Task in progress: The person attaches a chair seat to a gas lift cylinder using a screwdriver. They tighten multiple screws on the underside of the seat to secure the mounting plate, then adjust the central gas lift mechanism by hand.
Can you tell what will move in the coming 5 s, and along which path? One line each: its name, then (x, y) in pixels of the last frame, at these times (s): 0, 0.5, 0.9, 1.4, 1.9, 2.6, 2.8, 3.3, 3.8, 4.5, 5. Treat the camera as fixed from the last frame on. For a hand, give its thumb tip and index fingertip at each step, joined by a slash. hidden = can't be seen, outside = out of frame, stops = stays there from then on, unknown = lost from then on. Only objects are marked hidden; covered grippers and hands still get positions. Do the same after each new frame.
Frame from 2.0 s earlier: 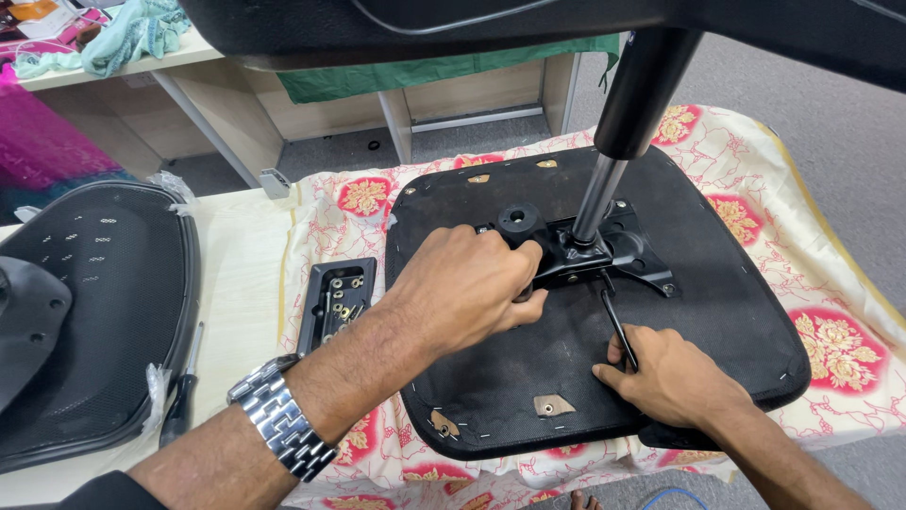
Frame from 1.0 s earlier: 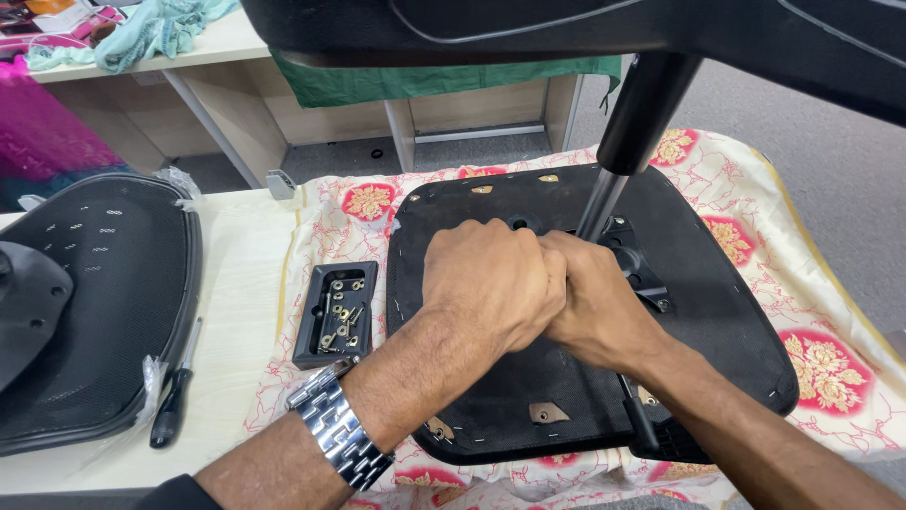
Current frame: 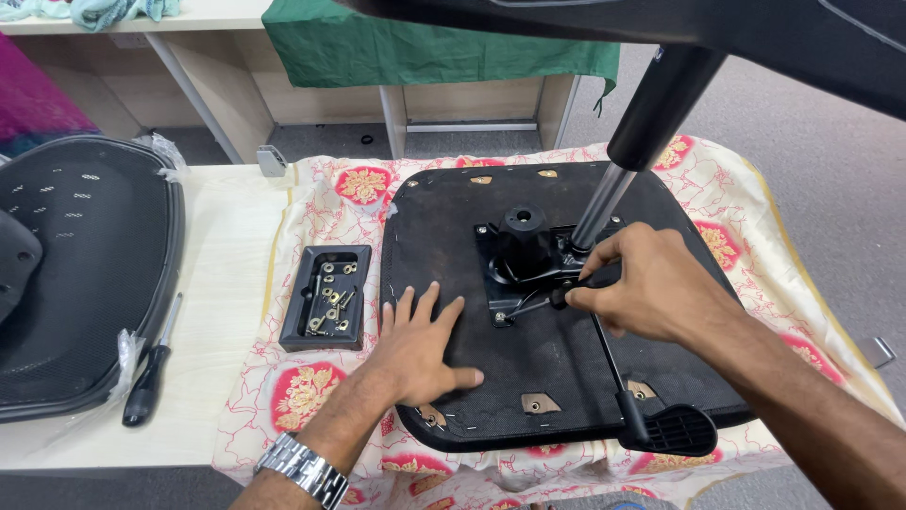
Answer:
black-handled screwdriver: (569, 293) (558, 305) (533, 307) (554, 302) (532, 283) (540, 293) (541, 296) (542, 300) (544, 291) (525, 255) (519, 261)
left hand: (480, 374)/(458, 295) (480, 393)/(454, 304) (482, 389)/(454, 304) stops
right hand: (570, 295)/(590, 288) (557, 312)/(581, 298) (542, 324)/(576, 319) (562, 318)/(586, 302) (575, 306)/(561, 291) (542, 308)/(547, 291) (543, 304)/(547, 287) (550, 311)/(574, 308) (556, 299)/(565, 280) (514, 263)/(540, 240) (524, 276)/(523, 252)

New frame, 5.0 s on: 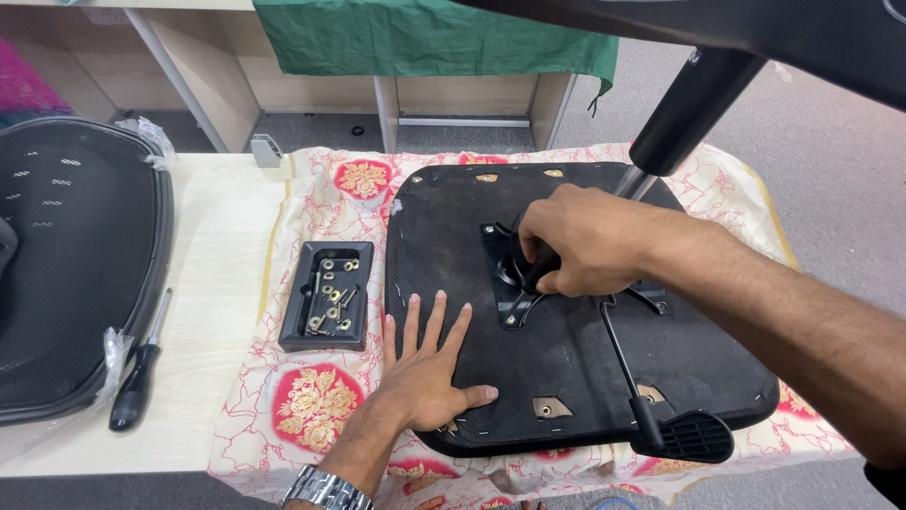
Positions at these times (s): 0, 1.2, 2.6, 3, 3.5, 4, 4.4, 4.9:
black-handled screwdriver: (539, 271) (552, 278) (550, 281) (548, 281) (538, 283) (540, 293) (527, 300) (535, 295)
right hand: (546, 286)/(543, 261) (562, 295)/(546, 267) (570, 299)/(545, 280) (574, 302)/(545, 283) (552, 293)/(547, 277) (560, 302)/(572, 292) (557, 290)/(557, 281) (569, 292)/(577, 285)

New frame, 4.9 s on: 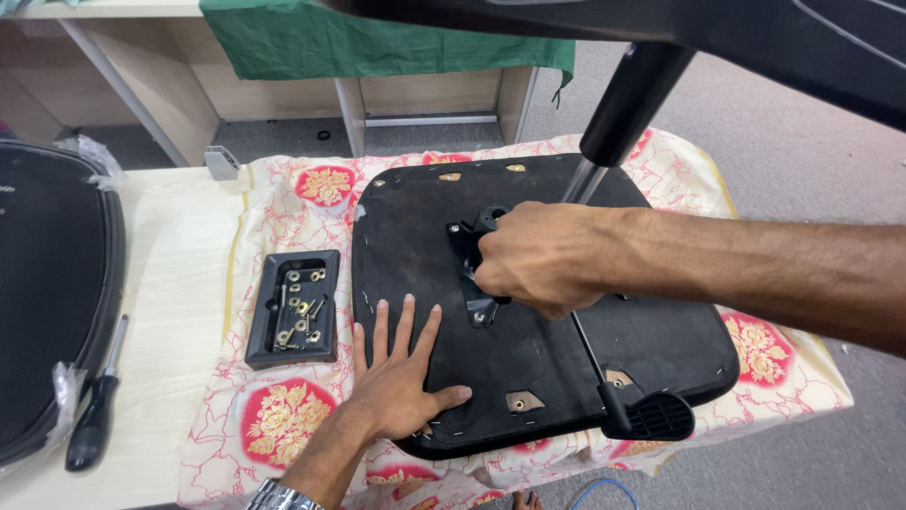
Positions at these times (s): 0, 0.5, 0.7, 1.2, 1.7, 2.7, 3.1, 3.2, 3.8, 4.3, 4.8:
black-handled screwdriver: (496, 296) (504, 291) (494, 297) (494, 298) (494, 300) (492, 275) (491, 264) (490, 264) (495, 277) (503, 254) (505, 259)
left hand: (469, 397)/(433, 309) (470, 396)/(434, 309) (471, 395)/(434, 309) (470, 397)/(432, 310) (469, 402)/(433, 312) (471, 401)/(434, 312) (471, 400)/(434, 311) (471, 401)/(434, 311) (473, 400)/(436, 310) (464, 357)/(437, 306) (454, 350)/(432, 303)
right hand: (528, 291)/(535, 283) (517, 277)/(538, 287) (515, 280)/(523, 274) (506, 304)/(514, 298) (507, 282)/(529, 280) (470, 287)/(485, 260) (497, 280)/(484, 261) (497, 279)/(483, 261) (485, 275)/(482, 251) (474, 280)/(492, 245) (493, 277)/(491, 240)

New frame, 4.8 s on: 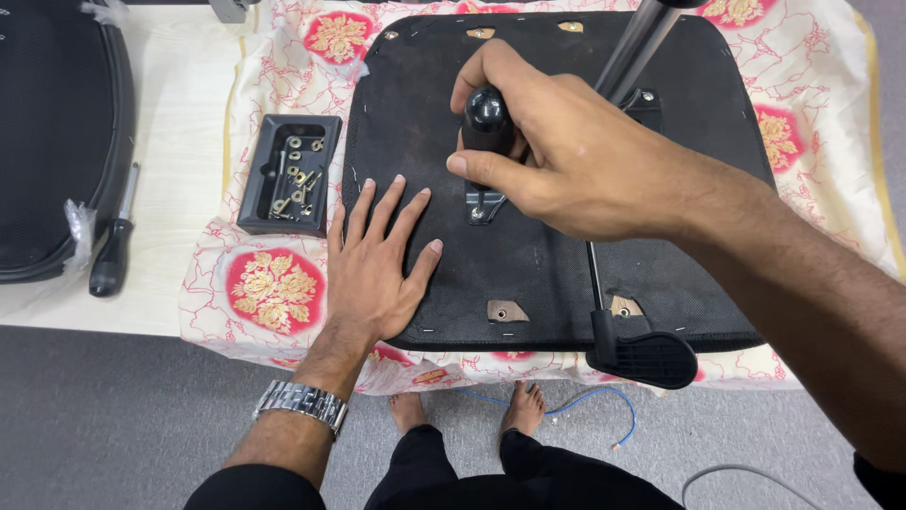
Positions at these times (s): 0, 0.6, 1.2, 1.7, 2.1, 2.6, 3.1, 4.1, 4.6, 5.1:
black-handled screwdriver: (486, 142) (502, 124) (499, 126) (514, 127) (515, 122) (510, 126) (477, 136) (486, 128) (493, 117) (481, 126)
right hand: (461, 164)/(473, 113) (475, 141)/(503, 99) (473, 140)/(496, 98) (487, 134)/(520, 99) (477, 120)/(530, 96) (466, 125)/(534, 108) (461, 157)/(469, 113) (477, 142)/(522, 117) (458, 133)/(538, 121) (446, 139)/(529, 125)

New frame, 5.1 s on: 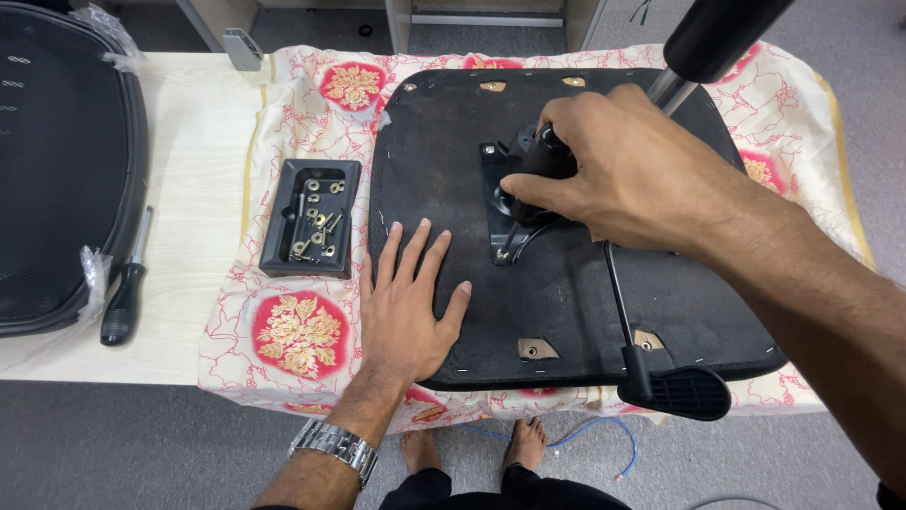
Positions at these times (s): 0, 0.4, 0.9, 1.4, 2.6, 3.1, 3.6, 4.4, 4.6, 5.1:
right hand: (507, 189)/(580, 175) (516, 186)/(578, 179) (522, 193)/(574, 175) (531, 200)/(576, 155) (521, 186)/(573, 178) (532, 173)/(586, 177) (529, 203)/(554, 175) (539, 183)/(582, 191) (535, 185)/(578, 193) (532, 185)/(572, 187)

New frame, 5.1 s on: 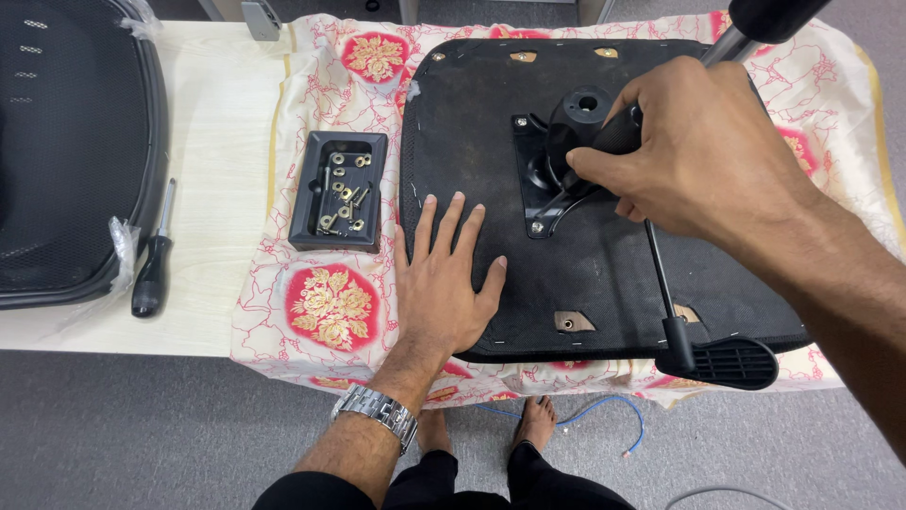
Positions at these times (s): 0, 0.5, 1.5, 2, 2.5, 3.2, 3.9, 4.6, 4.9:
black-handled screwdriver: (595, 159) (595, 161) (590, 166) (587, 175) (585, 163) (583, 173) (577, 164) (594, 178) (600, 183)
right hand: (588, 155)/(628, 157) (585, 165)/(624, 159) (617, 178)/(583, 167) (596, 178)/(608, 162) (573, 185)/(582, 149) (594, 180)/(609, 153) (567, 175)/(592, 153) (583, 186)/(607, 162) (589, 191)/(635, 172)

